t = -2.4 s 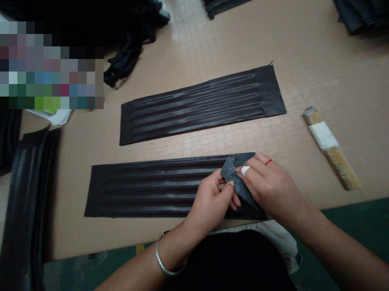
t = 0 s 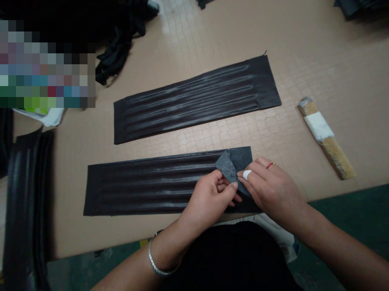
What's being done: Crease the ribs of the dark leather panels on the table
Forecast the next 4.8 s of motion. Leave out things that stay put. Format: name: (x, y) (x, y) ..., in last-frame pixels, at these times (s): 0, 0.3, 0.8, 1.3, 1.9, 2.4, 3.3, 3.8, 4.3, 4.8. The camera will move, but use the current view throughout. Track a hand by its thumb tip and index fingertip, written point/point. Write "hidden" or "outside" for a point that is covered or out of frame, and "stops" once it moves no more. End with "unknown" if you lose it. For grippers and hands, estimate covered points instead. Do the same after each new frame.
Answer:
dark ribbed leather panel: (171, 184) (171, 184) (172, 184) (171, 184) (171, 183) (171, 183) (172, 183) (162, 184) (172, 182) (176, 185)
right hand: (242, 180)/(245, 187) (240, 180)/(243, 187) (255, 165)/(254, 169) (242, 179)/(243, 185) (251, 162)/(250, 167) (242, 173)/(243, 182) (242, 173)/(241, 178) (240, 166)/(241, 172) unknown

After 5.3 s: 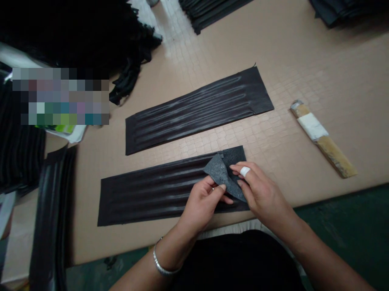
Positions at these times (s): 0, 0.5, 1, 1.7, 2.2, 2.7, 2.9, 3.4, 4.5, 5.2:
left hand: (232, 185)/(235, 178) (224, 185)/(224, 188) (224, 187)/(225, 195) (224, 186)/(227, 191) (225, 188)/(225, 193) (225, 186)/(225, 192) (225, 184)/(225, 189) (227, 184)/(227, 189) (217, 183)/(218, 183) (215, 184)/(215, 192)
right hand: (245, 181)/(231, 169) (238, 179)/(229, 179) (233, 183)/(230, 189) (240, 173)/(239, 178) (234, 183)/(236, 190) (236, 173)/(237, 179) (235, 177)/(235, 183) (236, 181)/(236, 190) (291, 195)/(292, 174) (233, 187)/(240, 202)

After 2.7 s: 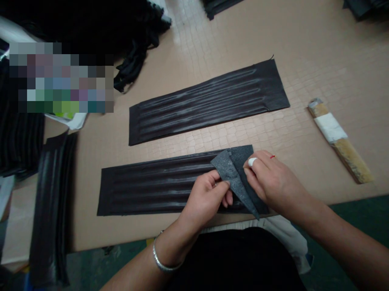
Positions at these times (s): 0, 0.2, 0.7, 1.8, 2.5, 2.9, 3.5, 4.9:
left hand: (233, 183)/(233, 189) (234, 181)/(234, 186) (236, 181)/(235, 187) (227, 179)/(228, 180) (228, 181)/(225, 189) (227, 187)/(225, 201) (227, 191)/(227, 201) (240, 179)/(240, 183)
right hand: (245, 171)/(246, 177) (245, 175)/(244, 181) (244, 179)/(245, 188) (305, 197)/(307, 175) (246, 185)/(252, 201) (245, 188)/(250, 203) (245, 186)/(252, 202) (258, 183)/(258, 189)

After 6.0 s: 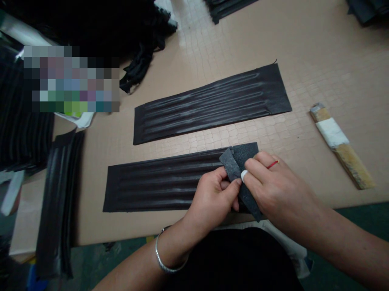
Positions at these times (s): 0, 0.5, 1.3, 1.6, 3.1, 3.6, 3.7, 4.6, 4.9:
left hand: (248, 179)/(243, 183) (248, 175)/(242, 181) (242, 173)/(239, 176) (244, 175)/(240, 174) (250, 176)/(245, 175) (247, 180)/(247, 178) (245, 182)/(246, 184) (249, 176)/(243, 177) (246, 172)/(246, 176)

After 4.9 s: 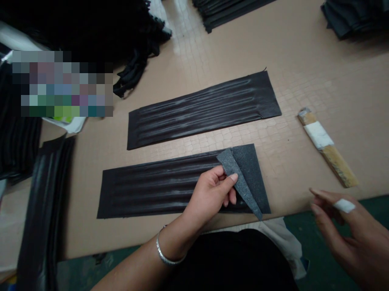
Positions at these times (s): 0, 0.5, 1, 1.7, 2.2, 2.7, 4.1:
left hand: (240, 175)/(241, 179) (239, 177)/(240, 183) (239, 176)/(238, 183) (238, 180)/(238, 186) (239, 179)/(238, 186) (239, 182)/(238, 191) (289, 233)/(286, 194)
right hand: (314, 212)/(312, 199) (252, 179)/(248, 177) (245, 174)/(244, 175) (244, 175)/(244, 180) (247, 172)/(245, 176) (245, 177)/(244, 187) (297, 163)/(294, 158)

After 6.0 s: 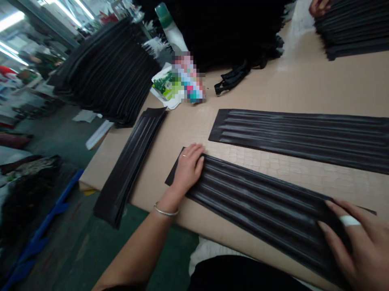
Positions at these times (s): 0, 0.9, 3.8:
dark ribbed leather panel: (258, 204) (250, 203) (294, 214)
left hand: (205, 158)/(208, 151) (299, 201)/(294, 180) (229, 186)/(237, 171)
right hand: (330, 230)/(334, 204) outside unknown

